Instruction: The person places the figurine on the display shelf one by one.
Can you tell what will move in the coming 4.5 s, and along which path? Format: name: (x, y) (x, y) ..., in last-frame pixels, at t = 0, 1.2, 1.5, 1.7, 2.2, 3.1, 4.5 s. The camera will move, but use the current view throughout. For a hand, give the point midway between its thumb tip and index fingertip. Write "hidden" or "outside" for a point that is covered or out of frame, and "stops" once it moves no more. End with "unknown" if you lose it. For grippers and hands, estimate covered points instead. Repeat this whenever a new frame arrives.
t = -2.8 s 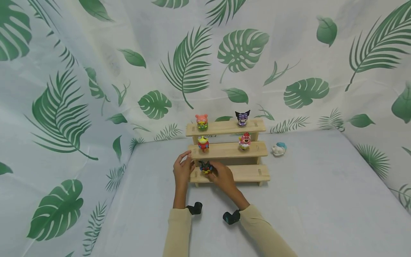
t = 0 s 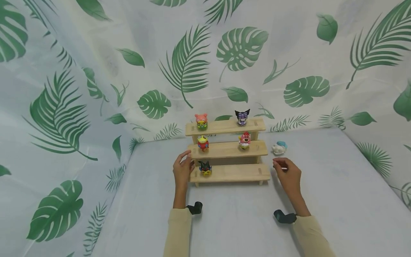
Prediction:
white figurine with blue and yellow details: (279, 148) (279, 148) (279, 149) (280, 149) (283, 149) (286, 154) (277, 157)
right hand: (281, 160) (284, 147) (284, 147) (284, 148) (287, 146) (296, 149) (279, 159)

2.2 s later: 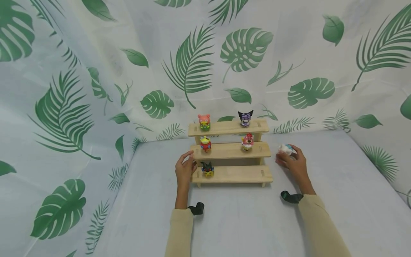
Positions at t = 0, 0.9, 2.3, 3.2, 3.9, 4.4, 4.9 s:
white figurine with blue and yellow details: (286, 151) (289, 156) (280, 159) (256, 167) (248, 168) stops
right hand: (291, 148) (300, 151) (282, 161) (261, 168) (254, 170) stops

